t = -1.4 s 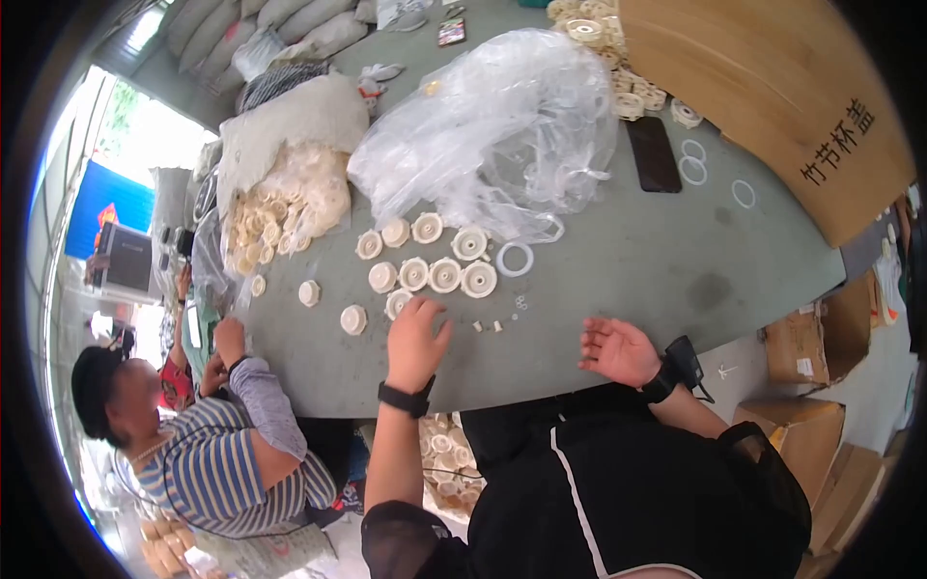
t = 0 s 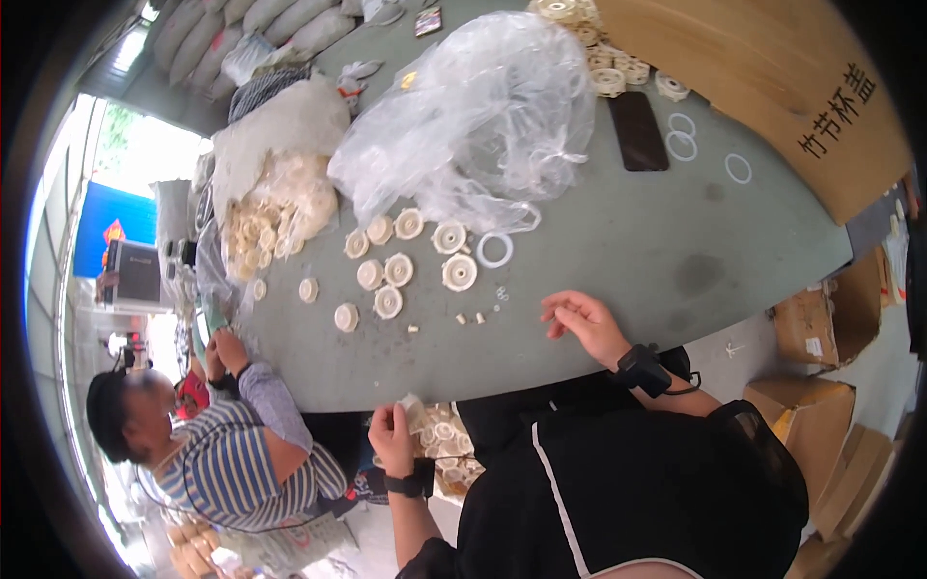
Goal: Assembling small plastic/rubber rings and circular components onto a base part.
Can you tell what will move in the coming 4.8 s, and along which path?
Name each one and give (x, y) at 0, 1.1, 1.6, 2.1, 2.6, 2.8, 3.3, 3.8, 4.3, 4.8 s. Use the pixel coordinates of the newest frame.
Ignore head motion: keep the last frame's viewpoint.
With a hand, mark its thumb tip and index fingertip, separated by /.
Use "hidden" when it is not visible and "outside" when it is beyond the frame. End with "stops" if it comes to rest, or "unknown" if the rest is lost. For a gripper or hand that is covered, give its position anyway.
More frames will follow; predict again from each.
cream plastic lid: (459, 272) (511, 293) (558, 292) (555, 290) (555, 296) (558, 305) (600, 273) (587, 283) (549, 310) (550, 320)
translucent rubber ring: hidden hidden (497, 248) (485, 252) (539, 293) (542, 305) (523, 314) (558, 307) (547, 313) (550, 323)
left hand: (399, 406)/(404, 411) (488, 297)/(490, 289) (498, 270)/(494, 259) (488, 268)/(483, 263) (544, 310)/(544, 306) (542, 323)/(546, 320) (520, 332)/(521, 330) (534, 324)/(533, 316) (526, 323)/(522, 321) (534, 339)/(532, 336)
right hand: (560, 311)/(544, 305) (563, 309)/(551, 297) (577, 292)/(562, 291) (579, 288)/(563, 292) (557, 314)/(556, 298) (559, 321)/(558, 308) (596, 283)/(600, 273) (601, 293)/(588, 286) (568, 320)/(550, 310) (561, 333)/(546, 312)

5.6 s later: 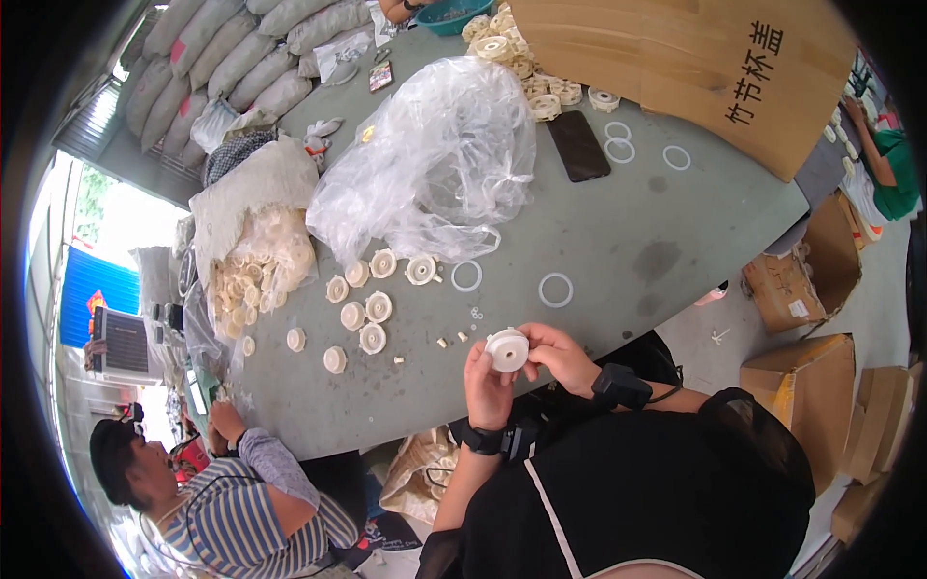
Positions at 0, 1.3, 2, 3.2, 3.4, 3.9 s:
cream plastic lid: (507, 350) (512, 328) (516, 324) stops
small cream plastic peg: (462, 336) (508, 340) (542, 310) (515, 340) (532, 330) (533, 326)
left hand: (486, 351)/(497, 350) (510, 345)/(497, 324) (408, 293)/(405, 284) (506, 352)/(505, 341) (517, 349)/(506, 326) (509, 332)/(510, 320)
right hand: (526, 345)/(509, 347) (525, 330)/(519, 333) (555, 308)/(543, 307) (526, 340)/(516, 338) (541, 327)/(533, 325) (545, 325)/(537, 321)

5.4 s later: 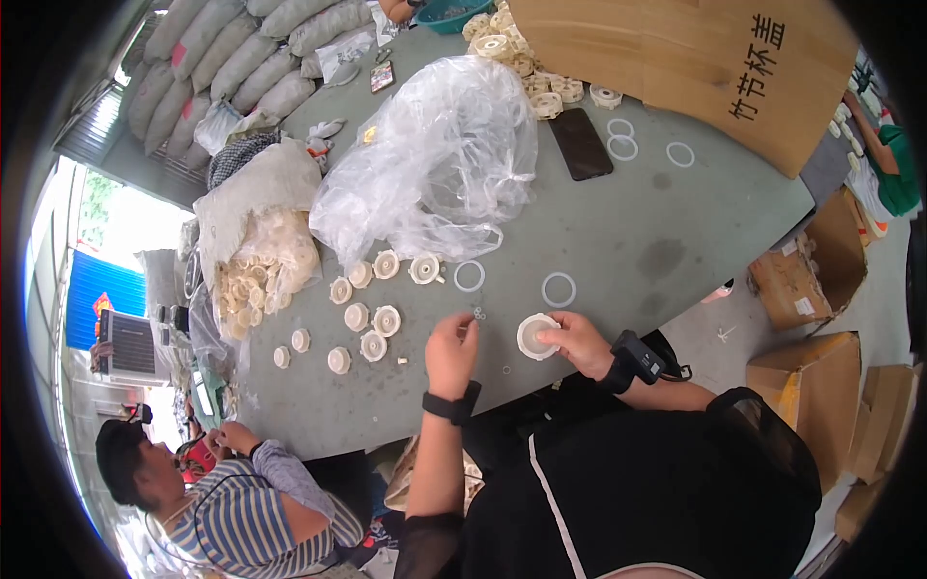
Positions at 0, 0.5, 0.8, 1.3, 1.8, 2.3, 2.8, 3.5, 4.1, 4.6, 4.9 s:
cream plastic lid: (537, 336) (537, 342) (535, 351) (537, 360) (534, 396) (540, 400) (532, 359) (479, 352) (475, 344) (478, 343) (472, 368)
left hand: (473, 322)/(472, 321) (480, 317)/(477, 318) (481, 317)/(476, 317) (503, 335)/(500, 335) (515, 382)/(513, 376) (519, 389)/(521, 383) (513, 370)/(522, 352) (477, 368)/(482, 359) (475, 365)/(474, 354) (486, 366)/(472, 353) (467, 385)/(459, 375)
right hand: (537, 335)/(530, 331) (540, 341)/(535, 332) (536, 350)/(533, 339) (543, 361)/(541, 348) (545, 388)/(536, 380) (551, 392)/(541, 383) (545, 364)/(538, 348) (494, 354)/(486, 345) (488, 350)/(484, 341) (491, 352)/(481, 342) (492, 360)/(480, 347)

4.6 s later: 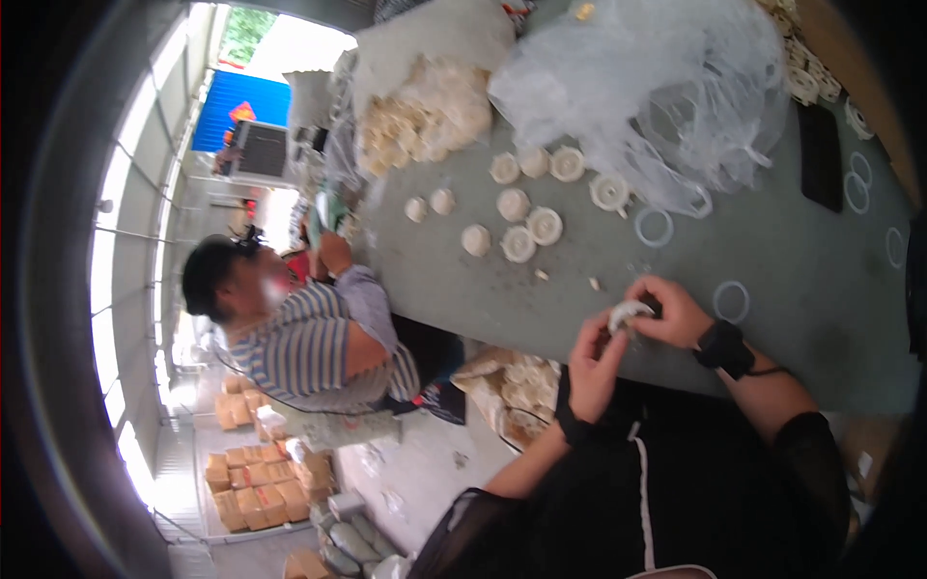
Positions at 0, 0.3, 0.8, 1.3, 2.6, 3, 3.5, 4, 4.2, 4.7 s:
cream plastic lid: (629, 313) (608, 333) hidden hidden hidden hidden hidden hidden hidden hidden
cream plastic lid: (566, 164) (566, 164) (566, 164) (566, 164) (606, 252) (632, 295) (633, 316) (633, 273) (635, 267) (627, 273)
translucent rubber ring: (653, 227) (653, 227) (653, 227) (653, 227) (653, 227) (653, 227) (652, 224) (632, 261) (633, 263) (623, 273)
left hand: (621, 335)/(615, 311) (592, 342)/(590, 325) (489, 408)/(491, 410) (566, 309)/(565, 290) (583, 246)/(586, 230) (595, 276)/(615, 256) (637, 248)/(640, 239) (626, 289)/(625, 285) (627, 292)/(629, 284) (606, 280)/(599, 266)
right hand: (634, 323)/(630, 305) (631, 332)/(627, 310) (637, 309)/(630, 296) (646, 281)/(642, 290) (639, 266)/(614, 283) (631, 288)/(624, 290) (629, 315)/(627, 317) (640, 261)/(625, 273) (639, 268)/(625, 272) (637, 281)/(625, 277)

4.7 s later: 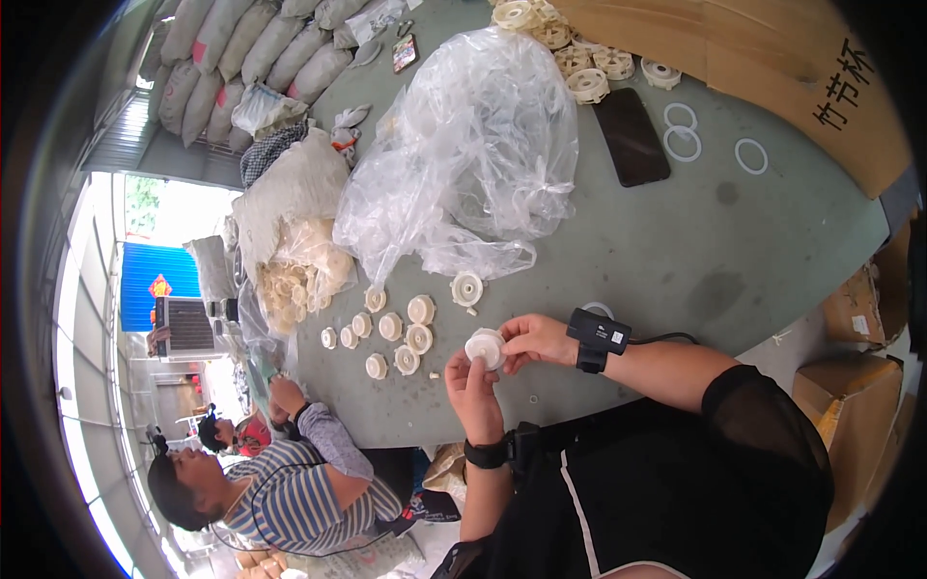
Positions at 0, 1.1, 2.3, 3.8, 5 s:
cream plastic lid: (422, 310) (422, 310) (422, 310) (528, 416) (522, 387)
translucent rubber ring: (597, 313) hidden hidden (547, 316) (507, 293)
left hand: (477, 359)/(469, 350) (489, 372)/(485, 353) (426, 362)/(415, 350) (537, 312)/(532, 303) (510, 301)/(506, 289)
right hand: (503, 348)/(495, 348) (512, 352)/(490, 345) (518, 334)/(506, 340) (532, 413)/(518, 417) (519, 376)/(515, 387)

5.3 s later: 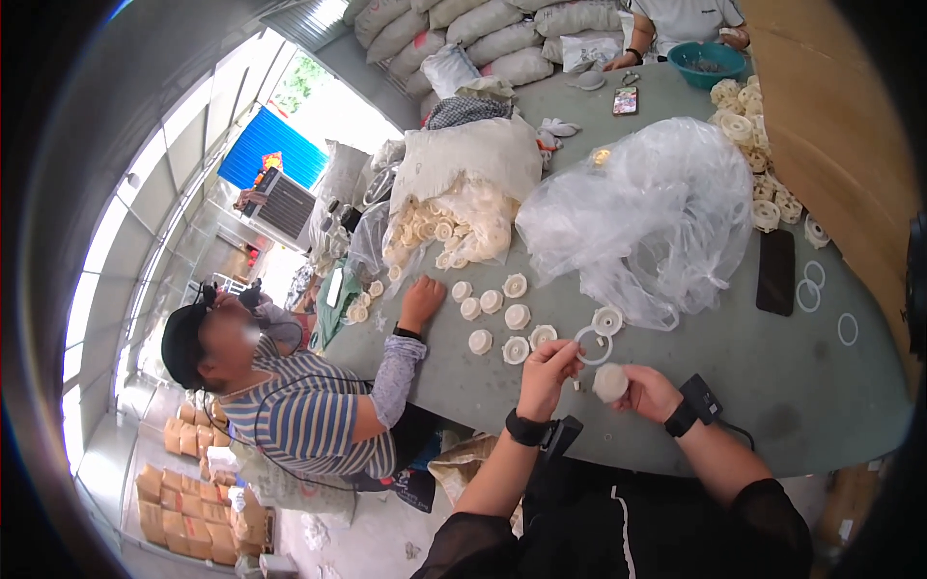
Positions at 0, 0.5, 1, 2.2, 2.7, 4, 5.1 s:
cream plastic lid: (610, 382) (608, 363) (606, 371) (615, 378) (622, 366) hidden hidden
translucent rubber ring: (592, 345) (607, 364) hidden hidden hidden hidden hidden
left hand: (572, 345)/(577, 345) (590, 372)/(591, 369) (587, 370)/(590, 367) (599, 360)/(613, 369) (599, 373)/(610, 367) (639, 285)/(645, 272) (688, 290)/(703, 275)
right hand: (624, 371)/(607, 381) (629, 357)/(610, 354) (622, 375)/(607, 365) (632, 361)/(615, 375) (635, 372)/(622, 359) (639, 349)/(624, 358) (638, 349)/(622, 353)

